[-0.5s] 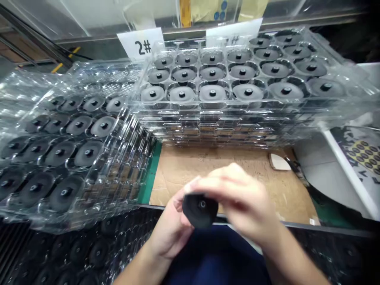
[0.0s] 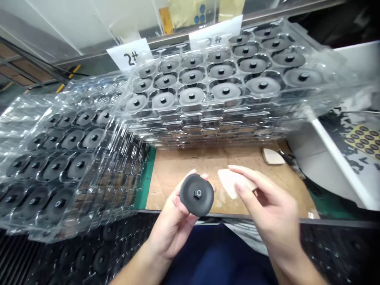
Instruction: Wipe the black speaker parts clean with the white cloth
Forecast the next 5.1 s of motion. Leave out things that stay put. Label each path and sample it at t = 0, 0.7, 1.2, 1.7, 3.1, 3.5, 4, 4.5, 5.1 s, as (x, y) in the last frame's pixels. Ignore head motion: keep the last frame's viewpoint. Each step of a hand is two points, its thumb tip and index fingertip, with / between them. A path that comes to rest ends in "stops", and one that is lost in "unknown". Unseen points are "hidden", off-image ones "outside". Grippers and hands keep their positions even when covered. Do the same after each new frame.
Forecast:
black round speaker part: (197, 195) (199, 208) (170, 230) (149, 217) (185, 204) (211, 199) (222, 206) (223, 233) (226, 226)
white wiping cloth: (233, 182) (221, 216) (195, 188) (156, 197) (212, 181) (215, 181) stops
left hand: (186, 199)/(193, 174) (195, 222)/(199, 185) (174, 230)/(181, 206) (141, 224)/(161, 198) (166, 213)/(185, 180) (216, 220)/(189, 169) (237, 233)/(208, 169) (243, 269)/(221, 183) (247, 266)/(226, 181)
right hand: (227, 191)/(220, 176) (223, 218)/(206, 211) (199, 189)/(190, 187) (163, 202)/(148, 201) (218, 183)/(211, 177) (232, 196)/(226, 185) (238, 214)/(232, 200) (240, 250)/(237, 240) (241, 240)/(243, 233)

